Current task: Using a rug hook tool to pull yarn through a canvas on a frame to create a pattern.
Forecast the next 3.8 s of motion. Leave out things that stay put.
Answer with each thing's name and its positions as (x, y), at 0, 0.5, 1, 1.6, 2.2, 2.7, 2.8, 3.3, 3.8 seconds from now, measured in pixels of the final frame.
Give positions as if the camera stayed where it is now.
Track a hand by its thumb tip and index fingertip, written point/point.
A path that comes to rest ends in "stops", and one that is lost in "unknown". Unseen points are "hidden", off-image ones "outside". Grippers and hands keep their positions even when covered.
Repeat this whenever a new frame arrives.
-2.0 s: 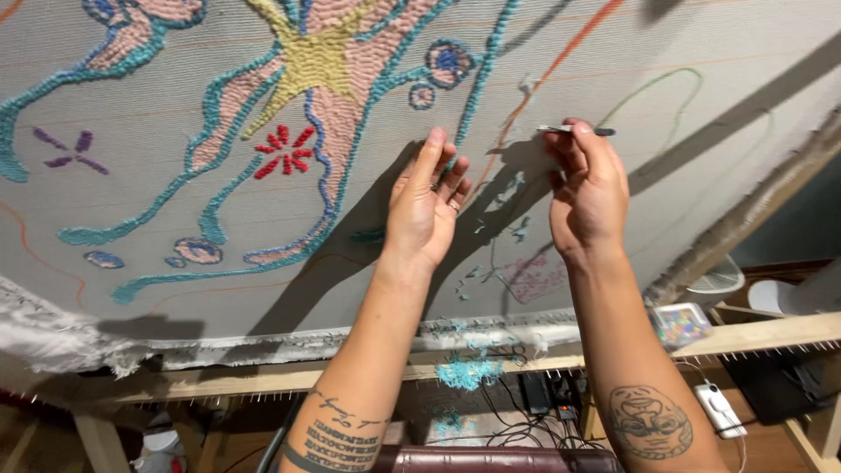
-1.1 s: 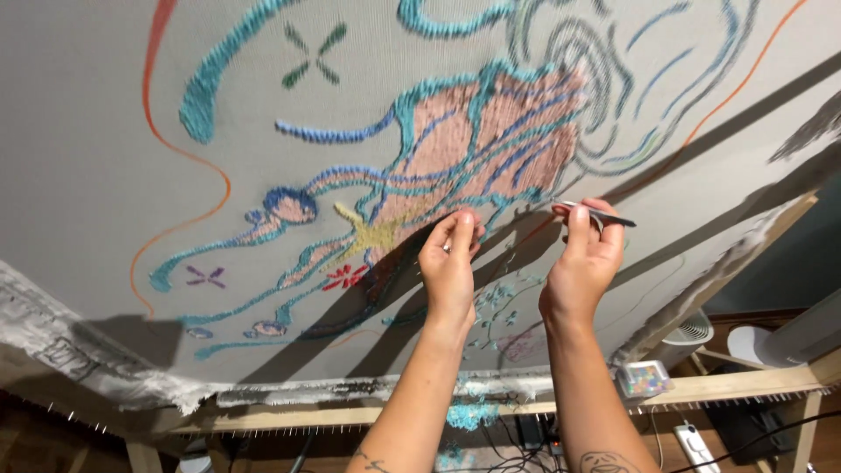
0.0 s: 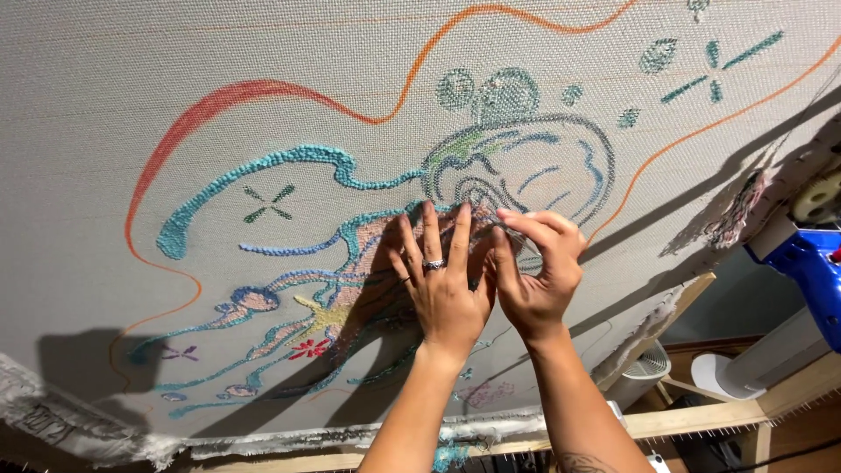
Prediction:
metal tweezers: (515, 231) (524, 216) (521, 207) (518, 201) (518, 204) (531, 206) (518, 200) (526, 204) (548, 210)
left hand: (499, 254)/(470, 207) (495, 241)/(479, 190) (497, 240)/(479, 184) stops
right hand: (491, 227)/(504, 219) (503, 200)/(510, 203) (501, 195)/(513, 197) (499, 187)/(508, 190) (501, 191)/(510, 195) (509, 190)/(520, 195) (501, 190)/(512, 192) (508, 190)/(519, 192) (523, 195)/(531, 194)

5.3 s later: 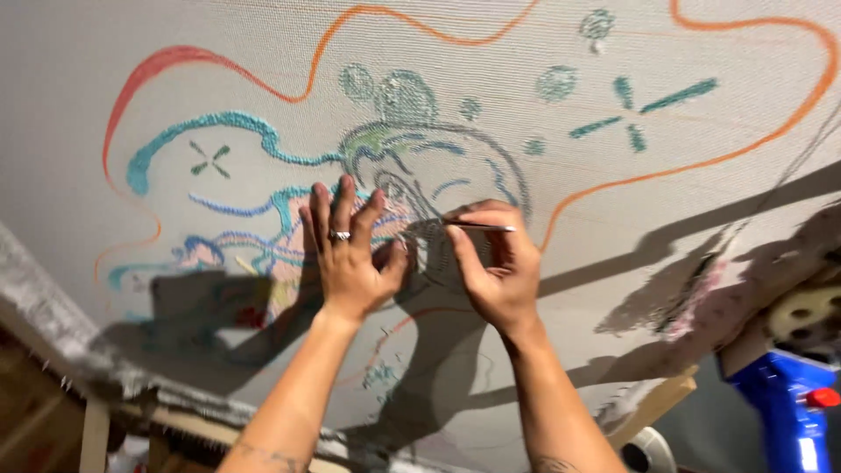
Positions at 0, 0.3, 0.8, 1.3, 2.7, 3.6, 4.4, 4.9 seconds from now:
metal tweezers: (478, 226) (464, 234) (471, 241) (486, 238) (514, 260) (521, 270) (488, 267) (491, 267)
left hand: (402, 243)/(384, 189) (404, 231)/(382, 199) (441, 264)/(436, 254) (445, 259)/(443, 257) (471, 262)/(457, 258) (468, 249)/(464, 246) (465, 276)/(454, 277) (469, 263)/(461, 233)
right hand: (449, 229)/(458, 219) (446, 240)/(454, 231) (448, 245)/(453, 234) (478, 244)/(479, 238) (492, 251)/(499, 247) (502, 265)/(508, 256) (477, 262)/(479, 256) (470, 258)/(476, 253)

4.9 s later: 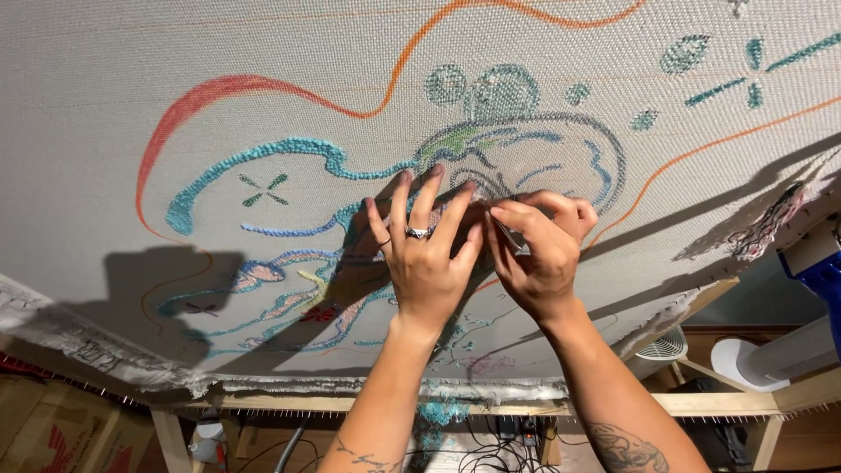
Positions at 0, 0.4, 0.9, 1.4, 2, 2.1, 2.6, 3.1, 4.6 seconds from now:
metal tweezers: (505, 227) (528, 248) (517, 227) (533, 246) (507, 236) (504, 234) (538, 246) (502, 227) (505, 228)
left hand: (481, 220)/(475, 186) (487, 220)/(476, 187) (481, 223)/(466, 189) (499, 201)/(492, 196) (460, 221)/(454, 220) (463, 221)/(455, 218) (471, 225)/(460, 200) stops
right hand: (483, 216)/(489, 210) (506, 237)/(517, 236) (500, 209)/(504, 212) (514, 226)/(523, 225) (489, 223)/(498, 224) (486, 218)/(494, 221) (513, 226)/(523, 229) (484, 207)/(489, 212) (484, 207)/(490, 212)

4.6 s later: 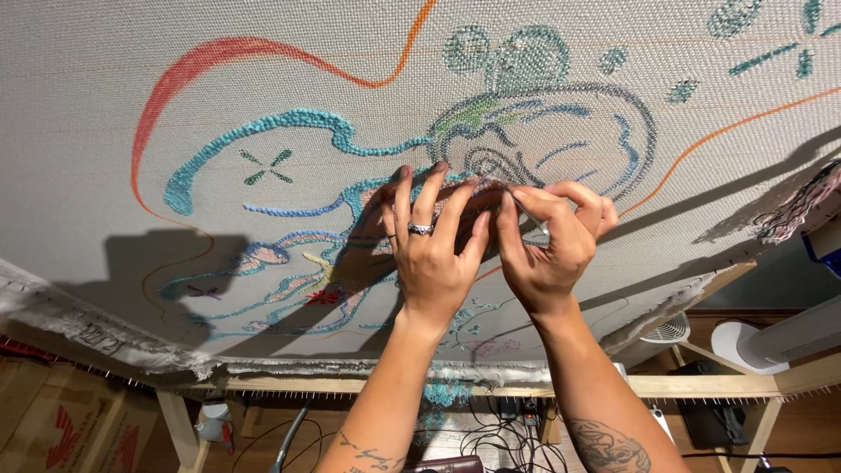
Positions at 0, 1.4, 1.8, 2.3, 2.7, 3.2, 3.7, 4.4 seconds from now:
metal tweezers: (527, 212) (545, 224) (524, 209) (541, 224) (528, 210) (546, 228) (524, 220) (518, 221)
left hand: (490, 213)/(475, 185) (501, 227)/(484, 202) (496, 228)/(483, 201) (500, 226)/(484, 201) (497, 225)/(482, 202) (498, 226)/(484, 186) (491, 219)/(491, 170) (487, 221)/(494, 172)
right hand: (505, 189)/(511, 195) (518, 201)/(528, 203) (504, 184)/(509, 193) (516, 204)/(528, 209) (508, 189)/(514, 196) (524, 199)/(533, 207) (503, 198)/(509, 204) (502, 198)/(505, 207)

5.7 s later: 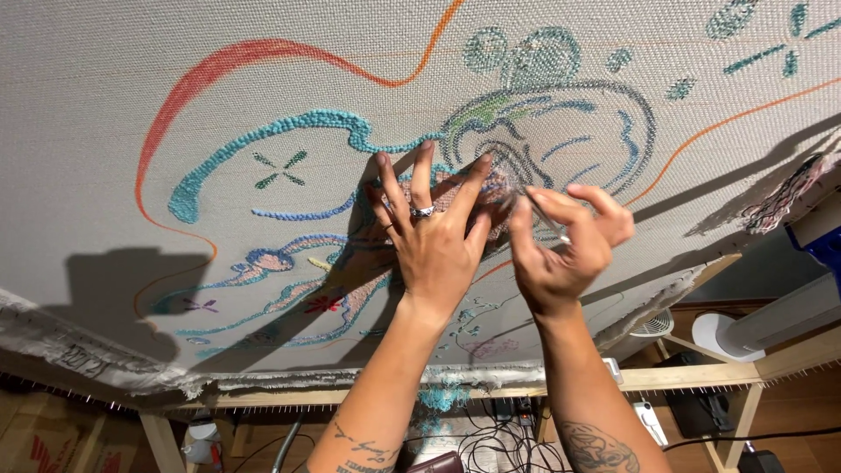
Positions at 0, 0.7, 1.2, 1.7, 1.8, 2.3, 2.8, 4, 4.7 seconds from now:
metal tweezers: (544, 217) (533, 214) (564, 223) (590, 229) (594, 230) (628, 232) (639, 230) (688, 222) (647, 210)
left hand: (488, 211)/(494, 165) (490, 212)/(496, 164) (499, 214)/(494, 169) (506, 236)/(490, 239) (520, 245)/(491, 232) (497, 232)/(490, 227) (491, 212)/(478, 214) (562, 187)/(530, 191) (537, 177)/(524, 182)
right hand: (520, 194)/(532, 198) (513, 194)/(524, 200) (536, 202)/(547, 202) (551, 218)/(567, 220) (558, 218)/(573, 221) (595, 221)/(611, 224) (611, 226)/(625, 224) (660, 225)/(664, 213) (616, 197)/(626, 189)

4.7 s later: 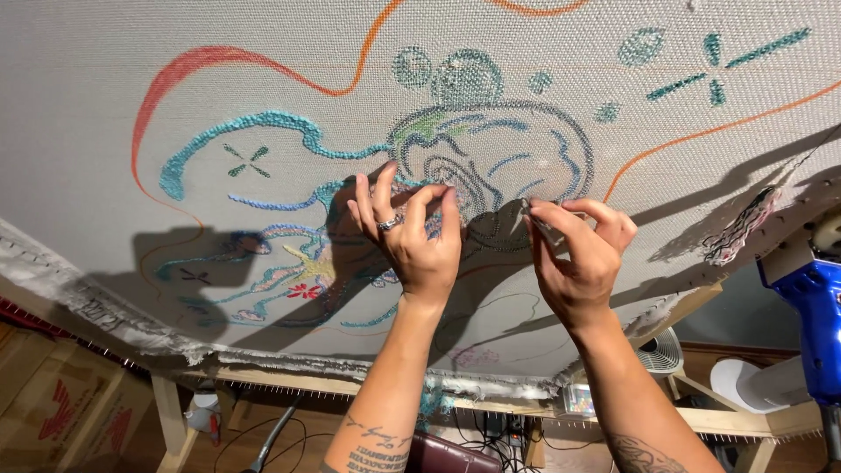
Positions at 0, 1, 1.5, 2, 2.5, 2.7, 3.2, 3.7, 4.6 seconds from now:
metal tweezers: (548, 229) (449, 219) (449, 246) (453, 213) (450, 216) (449, 210) (449, 213) (479, 217) (442, 213)
left hand: (458, 189)/(444, 193) (429, 205)/(417, 194) (442, 201)/(421, 167) (443, 209)/(425, 167) (441, 211)/(423, 169) stops
right hand: (524, 214)/(528, 207) (435, 208)/(436, 202) (429, 228)/(428, 227) (436, 198)/(440, 191) (434, 201)/(440, 201) (432, 190)/(438, 194) (434, 201)/(443, 202) (462, 201)/(469, 203) (427, 194)/(435, 196)

